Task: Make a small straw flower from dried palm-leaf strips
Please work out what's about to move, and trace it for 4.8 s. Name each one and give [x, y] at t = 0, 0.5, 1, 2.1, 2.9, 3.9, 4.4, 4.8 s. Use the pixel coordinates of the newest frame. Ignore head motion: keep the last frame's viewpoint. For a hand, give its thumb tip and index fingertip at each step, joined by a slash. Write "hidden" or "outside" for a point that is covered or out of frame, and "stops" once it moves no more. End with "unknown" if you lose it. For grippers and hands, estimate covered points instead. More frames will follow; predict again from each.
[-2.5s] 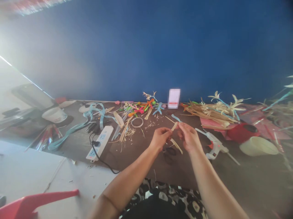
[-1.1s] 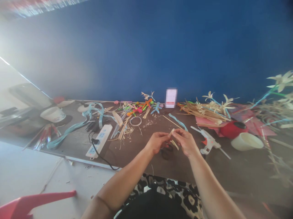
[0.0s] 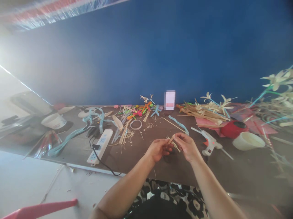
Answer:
small pale palm-leaf strip: [171, 140] [171, 139] [170, 138] [170, 138] [171, 137] [172, 132] [172, 131] [168, 130]
left hand: [168, 140]/[171, 142] [170, 142]/[171, 143] [168, 140]/[170, 141] [168, 139]/[169, 139] [169, 136]/[170, 137] [174, 135]/[173, 136] [173, 133]/[172, 134] [169, 133]/[168, 133]
right hand: [175, 137]/[174, 137] [175, 137]/[173, 137] [174, 138]/[172, 140] [173, 137]/[173, 142] [172, 134]/[171, 135] [173, 130]/[175, 134] [175, 123]/[174, 131] [171, 134]/[170, 136]

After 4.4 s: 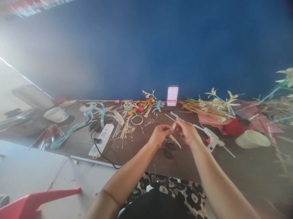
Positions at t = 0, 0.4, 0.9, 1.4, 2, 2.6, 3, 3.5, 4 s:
small pale palm-leaf strip: [174, 127] [170, 126] [168, 132] [160, 131] [156, 131] [161, 130] [164, 130] [165, 128] [169, 132]
black-handled scissors: [168, 148] [168, 148] [168, 148] [167, 148] [176, 149] [171, 155] [173, 154] [174, 153] [183, 133]
left hand: [175, 129]/[174, 130] [170, 129]/[170, 129] [169, 132]/[168, 132] [160, 130]/[159, 130] [155, 130]/[155, 131] [162, 129]/[161, 131] [165, 127]/[163, 130] [165, 126]/[164, 128] [171, 131]/[170, 132]
right hand: [178, 119]/[175, 127] [173, 130]/[172, 132] [171, 138]/[172, 141] [170, 151]/[170, 146] [175, 152]/[175, 150] [170, 160]/[170, 158] [171, 159]/[173, 157] [172, 156]/[174, 156] [174, 137]/[179, 134]

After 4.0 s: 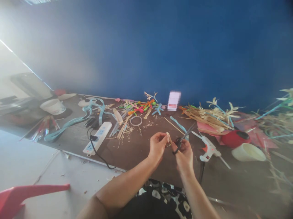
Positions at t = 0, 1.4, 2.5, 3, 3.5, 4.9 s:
black-handled scissors: [182, 140] [178, 157] [179, 160] [179, 157] [187, 168] [181, 161]
left hand: [171, 136]/[169, 137] [168, 138]/[168, 139] [169, 140]/[168, 141] [168, 140]/[168, 142] [164, 143]/[166, 144] [166, 139]/[167, 139]
right hand: [173, 142]/[178, 140] [174, 159]/[177, 157] [174, 163]/[182, 166] [176, 160]/[180, 164] [182, 171]/[188, 170] [177, 166]/[185, 168]

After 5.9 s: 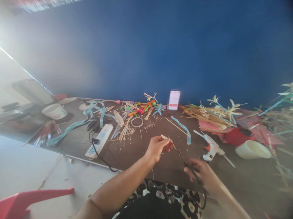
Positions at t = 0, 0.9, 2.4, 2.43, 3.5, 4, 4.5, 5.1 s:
small pale palm-leaf strip: [165, 137] [165, 137] [166, 138] [166, 138] [165, 136] [164, 138] [158, 134] [155, 132]
black-handled scissors: [185, 163] [185, 162] [166, 155] [166, 155] [166, 155] [166, 155] [164, 154] [173, 154]
left hand: [170, 140]/[170, 142] [170, 139]/[170, 142] [167, 144]/[167, 145] [167, 144]/[167, 144] [168, 138]/[169, 136] [166, 139]/[166, 140] [159, 134]/[159, 135] [156, 132]/[156, 133]
right hand: [183, 170]/[191, 172] [182, 167]/[191, 170] [168, 138]/[167, 138] [168, 138]/[168, 138] [172, 138]/[171, 140] [168, 142]/[169, 146] [164, 154]/[166, 151] [173, 156]/[171, 154]

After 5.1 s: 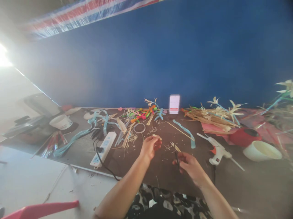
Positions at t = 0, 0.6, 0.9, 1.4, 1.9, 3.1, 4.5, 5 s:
small pale palm-leaf strip: [157, 137] [160, 136] [160, 137] [161, 138] [162, 139] [163, 138] [168, 131] [165, 131]
black-handled scissors: [177, 159] [176, 159] [176, 159] [178, 163] [179, 163] [180, 163] [158, 155] [158, 155]
left hand: [158, 137]/[159, 138] [161, 137]/[161, 137] [162, 137]/[162, 138] [163, 138]/[164, 139] [165, 139]/[165, 141] [166, 139]/[166, 141] [170, 136]/[170, 131] [168, 136]/[167, 129]
right hand: [177, 161]/[176, 159] [174, 165]/[179, 165] [175, 165]/[179, 165] [175, 164]/[181, 167] [178, 165]/[179, 169] [177, 163]/[182, 169] [186, 143]/[184, 143] [183, 135]/[182, 134]

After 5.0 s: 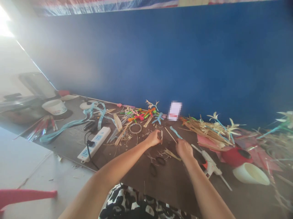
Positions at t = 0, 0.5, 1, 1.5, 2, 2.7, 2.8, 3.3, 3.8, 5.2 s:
small pale palm-leaf strip: [161, 136] [169, 143] [172, 152] [173, 153] [170, 154] [169, 146] [170, 148] [172, 148] [172, 146] [169, 153]
thin wooden stick: [172, 137] [169, 135] [169, 142] [166, 145] [164, 143] [167, 138] [166, 140] [193, 133] [184, 139] [162, 150]
left hand: [163, 142]/[163, 134] [169, 145]/[170, 145] [173, 153]/[174, 154] [173, 155]/[173, 157] [170, 153]/[169, 157] [169, 148]/[169, 151] [170, 148]/[170, 151] [170, 150]/[171, 152] [169, 148]/[169, 142] [170, 162]/[170, 162]
right hand: [178, 144]/[177, 143] [175, 147]/[172, 145] [176, 151]/[173, 149] [174, 155]/[171, 151] [175, 154]/[172, 149] [179, 147]/[176, 141] [175, 150]/[171, 144] [192, 144]/[186, 143] [177, 151]/[175, 153] [171, 157]/[171, 166]

